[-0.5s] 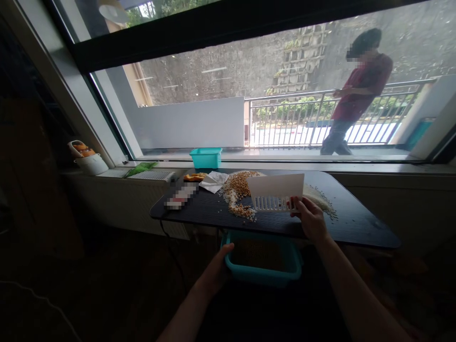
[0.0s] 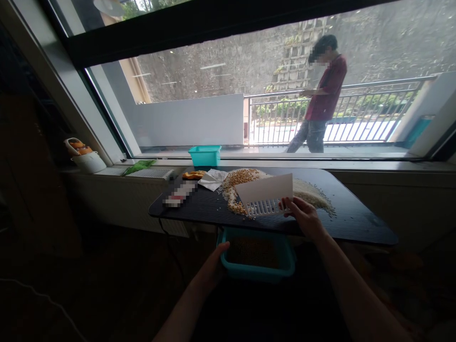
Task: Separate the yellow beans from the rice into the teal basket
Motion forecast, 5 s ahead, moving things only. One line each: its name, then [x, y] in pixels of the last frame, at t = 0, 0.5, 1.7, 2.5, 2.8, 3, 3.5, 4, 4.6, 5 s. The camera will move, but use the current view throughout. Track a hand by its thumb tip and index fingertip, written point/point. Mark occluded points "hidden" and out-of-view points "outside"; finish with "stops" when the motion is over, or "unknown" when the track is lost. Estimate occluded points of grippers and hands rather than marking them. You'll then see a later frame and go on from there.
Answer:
right hand: [286, 200]/[281, 202] [285, 202]/[280, 204] [286, 200]/[282, 203] [283, 201]/[278, 203] [283, 200]/[278, 200] [280, 200]/[275, 200] [281, 197]/[276, 197] [276, 200]/[272, 199] stops

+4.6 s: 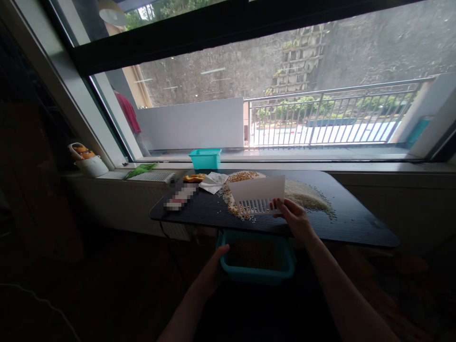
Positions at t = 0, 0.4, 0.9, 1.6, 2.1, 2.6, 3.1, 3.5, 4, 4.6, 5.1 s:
teal plastic basket: [256, 257] [256, 257] [249, 256] [245, 262] [249, 263] [246, 264] [248, 263] [240, 260] [232, 257] [237, 258] [239, 258]
white slotted plastic scraper: [258, 195] [256, 195] [246, 197] [264, 198] [266, 198] [264, 200] [266, 205] [264, 197] [264, 198] [260, 197] [260, 198]
left hand: [228, 245]/[237, 244] [228, 245]/[237, 244] [220, 244]/[229, 244] [214, 246]/[224, 246] [218, 246]/[228, 246] [213, 247]/[224, 246] [216, 246]/[226, 247] [212, 245]/[221, 245] [207, 244]/[215, 244] [211, 243]/[221, 244] [211, 243]/[221, 244]
right hand: [277, 202]/[272, 201] [276, 202]/[271, 201] [264, 203]/[260, 202] [283, 206]/[279, 206] [285, 204]/[280, 205] [283, 206]/[279, 206] [286, 211]/[281, 211] [281, 203]/[277, 205] [281, 203]/[277, 204] [279, 203]/[274, 205] [278, 203]/[273, 204]

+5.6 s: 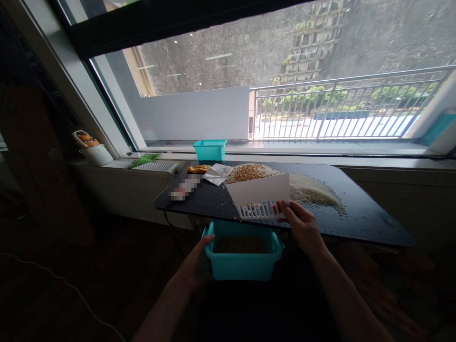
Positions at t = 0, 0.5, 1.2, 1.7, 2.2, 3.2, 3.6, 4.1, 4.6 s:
white slotted plastic scraper: [259, 197] [255, 197] [289, 193] [280, 190] [280, 191] [274, 197] [271, 201] stops
right hand: [280, 202]/[275, 203] [274, 204]/[269, 204] [302, 201]/[298, 201] [294, 198]/[290, 198] [296, 199]/[292, 200] [292, 203]/[288, 203] [289, 206]/[285, 206] [287, 206]/[284, 205] [283, 210]/[279, 209]

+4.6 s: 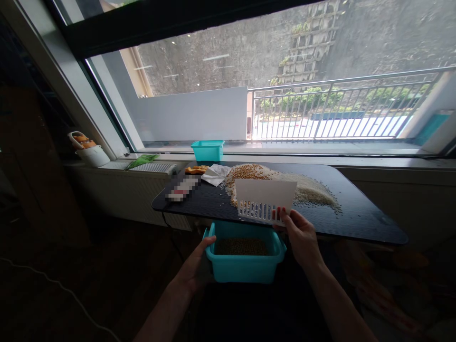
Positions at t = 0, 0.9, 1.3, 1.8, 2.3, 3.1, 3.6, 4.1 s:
white slotted plastic scraper: [265, 200] [272, 205] [284, 200] [290, 196] [278, 199] [274, 198] [265, 190] [263, 193]
right hand: [280, 210]/[277, 209] [281, 221]/[280, 224] [291, 217]/[289, 219] [297, 212]/[296, 215] [289, 211]/[287, 212] [287, 212]/[284, 212] [277, 200]/[275, 202] [276, 204]/[275, 206]

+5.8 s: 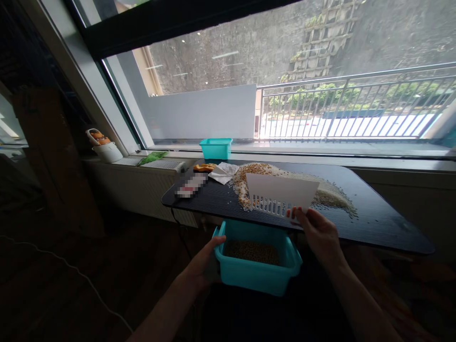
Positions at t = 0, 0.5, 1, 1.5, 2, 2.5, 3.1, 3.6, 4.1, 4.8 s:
teal plastic basket: [256, 257] [254, 255] [253, 254] [249, 252] [245, 250] [258, 256] [263, 258] stops
white slotted plastic scraper: [280, 196] [273, 193] [269, 191] [260, 192] [265, 197] [293, 190] [283, 191] [280, 193] [286, 197] [281, 198]
left hand: [225, 236]/[236, 239] [224, 235]/[235, 237] [222, 234]/[234, 237] [219, 233]/[229, 236] [218, 233]/[227, 235] [228, 235]/[238, 239] [232, 235]/[242, 239] stops
right hand: [294, 210]/[290, 212] [286, 203]/[283, 205] [282, 200]/[279, 202] [276, 201]/[273, 203] [281, 208]/[278, 209] [304, 202]/[303, 201] [294, 202]/[292, 202] [292, 202]/[290, 203] [300, 208]/[298, 208] [296, 208]/[293, 208]

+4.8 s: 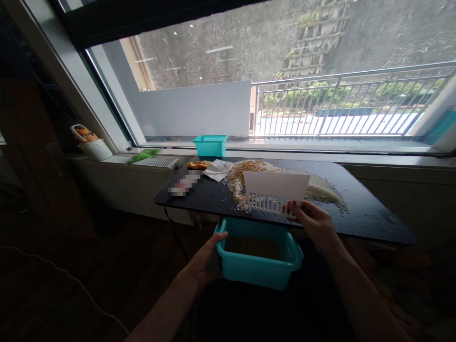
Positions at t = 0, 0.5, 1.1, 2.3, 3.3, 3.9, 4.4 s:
teal plastic basket: [258, 253] [258, 253] [257, 252] [256, 252] [246, 246] stops
white slotted plastic scraper: [275, 194] [272, 197] [267, 198] [264, 193] [272, 201] [274, 193] [273, 195]
left hand: [227, 232]/[237, 234] [227, 232]/[236, 234] [226, 232]/[236, 234] [225, 231]/[235, 233] [217, 229]/[227, 231] stops
right hand: [289, 203]/[287, 204] [289, 207]/[287, 206] [284, 208]/[281, 207] [279, 204]/[277, 203] [283, 214]/[281, 213] [284, 205]/[282, 204] [282, 207]/[281, 205]

